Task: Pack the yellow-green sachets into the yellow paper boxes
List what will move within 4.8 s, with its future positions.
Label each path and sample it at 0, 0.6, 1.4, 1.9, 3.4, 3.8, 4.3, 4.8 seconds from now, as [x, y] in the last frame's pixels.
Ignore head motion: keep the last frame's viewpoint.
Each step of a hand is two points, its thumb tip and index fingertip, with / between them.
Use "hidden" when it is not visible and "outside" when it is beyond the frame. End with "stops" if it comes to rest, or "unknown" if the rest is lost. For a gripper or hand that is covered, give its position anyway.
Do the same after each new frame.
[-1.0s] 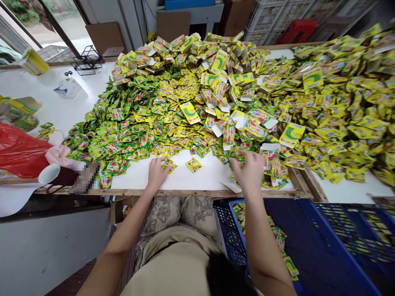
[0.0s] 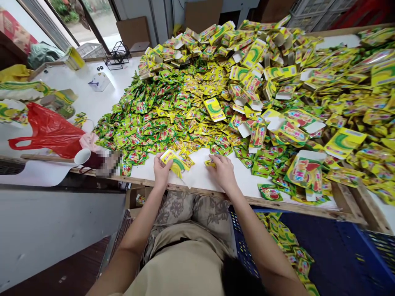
yellow paper box: [175, 163] [183, 164] [179, 166] [176, 165] [184, 172] [187, 173] stops
yellow sachet: [210, 164] [213, 165] [213, 165] [213, 165] [201, 167] [200, 170] [198, 168] hidden
left hand: [172, 160]/[164, 154] [185, 159]/[185, 154] [182, 162]/[179, 155] [170, 160]/[178, 158] [187, 180]/[183, 165] [190, 180]/[185, 166] [192, 181]/[188, 166] [191, 180]/[189, 167]
right hand: [210, 166]/[208, 156] [192, 168]/[188, 162] [189, 170]/[199, 154] [184, 179]/[178, 168] [201, 167]/[205, 160] [201, 170]/[200, 166] [197, 171]/[200, 170] [194, 176]/[192, 171]

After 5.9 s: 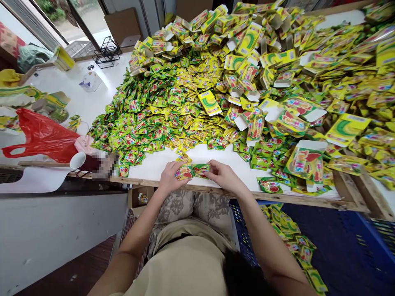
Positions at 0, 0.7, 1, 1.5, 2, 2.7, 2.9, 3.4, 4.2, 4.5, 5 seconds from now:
left hand: [190, 179]/[186, 163] [192, 180]/[189, 164] [194, 181]/[190, 164] [192, 180]/[191, 164] [194, 179]/[182, 157] [191, 173]/[186, 166] [191, 173]/[186, 166] [192, 175]/[188, 168] [195, 176]/[189, 165] [194, 179]/[188, 167] [189, 167]/[184, 163]
right hand: [203, 172]/[209, 173] [202, 171]/[201, 172] [204, 170]/[203, 170] [200, 169]/[201, 170] [199, 169]/[200, 168] [197, 170]/[199, 171] [200, 170]/[202, 171] [200, 176]/[195, 173] [197, 172]/[199, 169] [195, 177]/[198, 178] [197, 168]/[194, 165]

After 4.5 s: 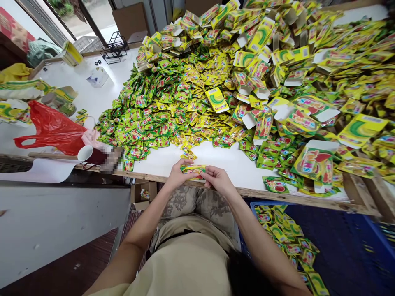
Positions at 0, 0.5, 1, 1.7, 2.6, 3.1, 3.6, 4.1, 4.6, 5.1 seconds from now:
yellow paper box: [194, 171] [191, 164] [202, 166] [199, 170] stops
left hand: [199, 175]/[193, 163] [194, 163]/[188, 159] [206, 169]/[200, 164] [199, 161]/[201, 159] [202, 161]/[199, 158] [200, 162]/[199, 160] [201, 167]/[201, 162] stops
right hand: [200, 173]/[202, 174] [201, 164]/[198, 161] [214, 158]/[213, 152] [201, 160]/[201, 157] [203, 160]/[203, 160] [204, 161]/[203, 161] [206, 164]/[203, 163] [203, 161]/[206, 161] [206, 161]/[204, 163] [208, 163]/[203, 164]

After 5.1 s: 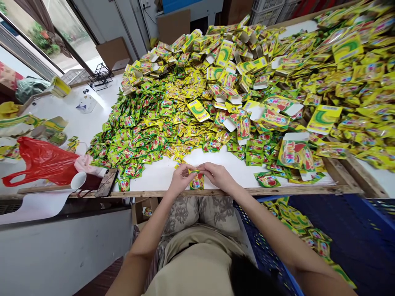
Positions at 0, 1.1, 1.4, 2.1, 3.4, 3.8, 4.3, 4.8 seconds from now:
left hand: [197, 174]/[196, 171] [199, 174]/[196, 168] [198, 174]/[196, 170] [199, 168]/[201, 168] [197, 173]/[198, 167] [199, 177]/[194, 169] [184, 166]/[181, 158] [185, 164]/[182, 152]
right hand: [201, 171]/[197, 172] [201, 168]/[201, 171] [201, 171]/[199, 170] [201, 175]/[202, 168] [200, 174]/[200, 170] [197, 173]/[197, 167] [268, 189]/[265, 183] [235, 150]/[244, 136]

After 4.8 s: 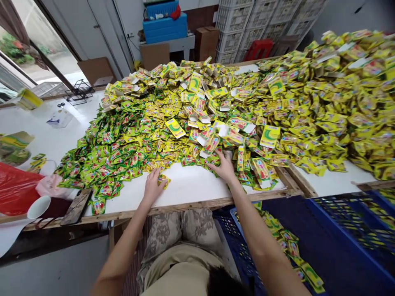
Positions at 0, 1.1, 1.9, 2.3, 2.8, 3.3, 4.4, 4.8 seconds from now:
yellow paper box: [212, 146] [199, 152] [176, 174] [175, 174] [176, 178] [169, 190] [163, 191] [163, 193]
left hand: [165, 180]/[162, 168] [160, 175]/[162, 172] [160, 182]/[160, 183] [167, 180]/[165, 177] [175, 182]/[172, 176] [170, 191]/[166, 187] [170, 200]/[168, 191] [169, 202]/[167, 189]
right hand: [209, 164]/[216, 151] [197, 156]/[202, 150] [173, 187]/[178, 168] [180, 184]/[184, 181] [192, 177]/[199, 174] [178, 179]/[178, 178] [177, 178]/[174, 176] [179, 185]/[175, 176]

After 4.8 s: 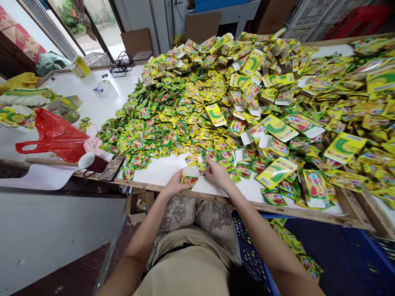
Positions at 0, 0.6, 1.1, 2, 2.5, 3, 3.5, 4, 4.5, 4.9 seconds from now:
yellow paper box: [190, 175] [190, 175] [193, 175] [190, 176] [192, 177] [192, 176] [196, 173] [198, 178] [199, 180] [198, 182]
green sachet: [204, 169] [210, 167] [199, 168] [191, 171] hidden hidden hidden hidden hidden hidden
left hand: [195, 185]/[193, 173] [197, 183]/[196, 177] [201, 186]/[198, 180] [199, 186]/[196, 179] [200, 187]/[196, 181] [199, 185]/[197, 180] [205, 182]/[203, 175] [194, 167]/[203, 169] [201, 170]/[200, 167] [200, 173]/[199, 171]
right hand: [205, 173]/[203, 163] [207, 169]/[210, 169] [203, 170]/[200, 169] [196, 170]/[193, 173] [197, 169]/[195, 171] [194, 171]/[191, 178] [203, 167]/[201, 167] [202, 167]/[198, 170] [202, 171]/[197, 164] [201, 174]/[198, 170]

